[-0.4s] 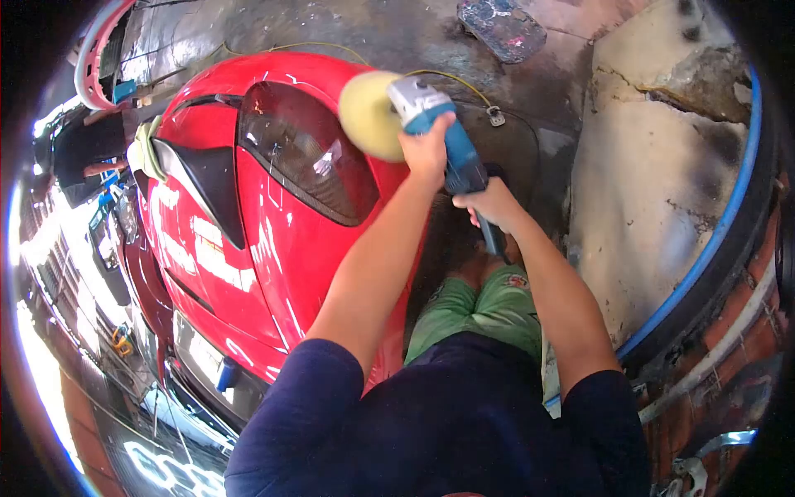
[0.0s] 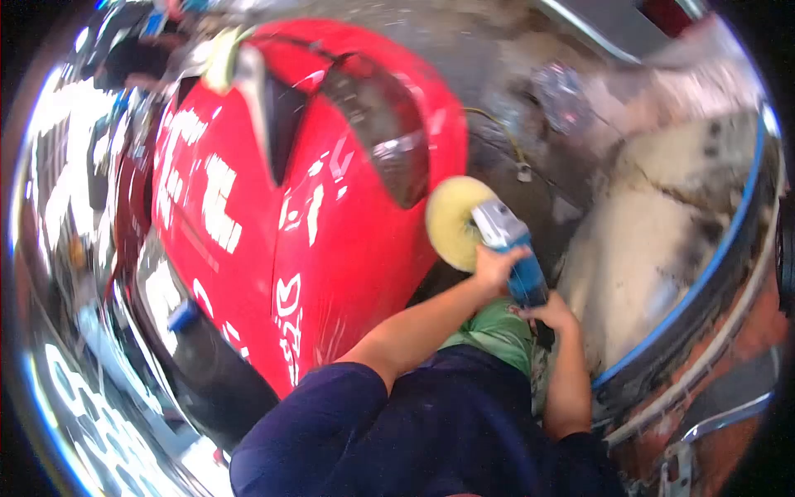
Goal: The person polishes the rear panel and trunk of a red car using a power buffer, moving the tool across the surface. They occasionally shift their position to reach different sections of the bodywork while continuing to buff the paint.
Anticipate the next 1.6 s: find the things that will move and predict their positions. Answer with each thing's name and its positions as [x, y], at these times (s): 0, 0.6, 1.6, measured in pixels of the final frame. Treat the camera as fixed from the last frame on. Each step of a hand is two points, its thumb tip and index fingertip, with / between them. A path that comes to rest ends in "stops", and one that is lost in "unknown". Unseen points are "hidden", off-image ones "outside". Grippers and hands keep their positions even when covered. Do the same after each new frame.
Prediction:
blue power buffer with yellow pad: [494, 236] [338, 358] [301, 393]
left hand: [527, 251]/[516, 240] [363, 386]/[337, 363] [307, 407]/[301, 388]
right hand: [521, 315]/[522, 306] [428, 391]/[428, 369] [374, 409]/[375, 386]

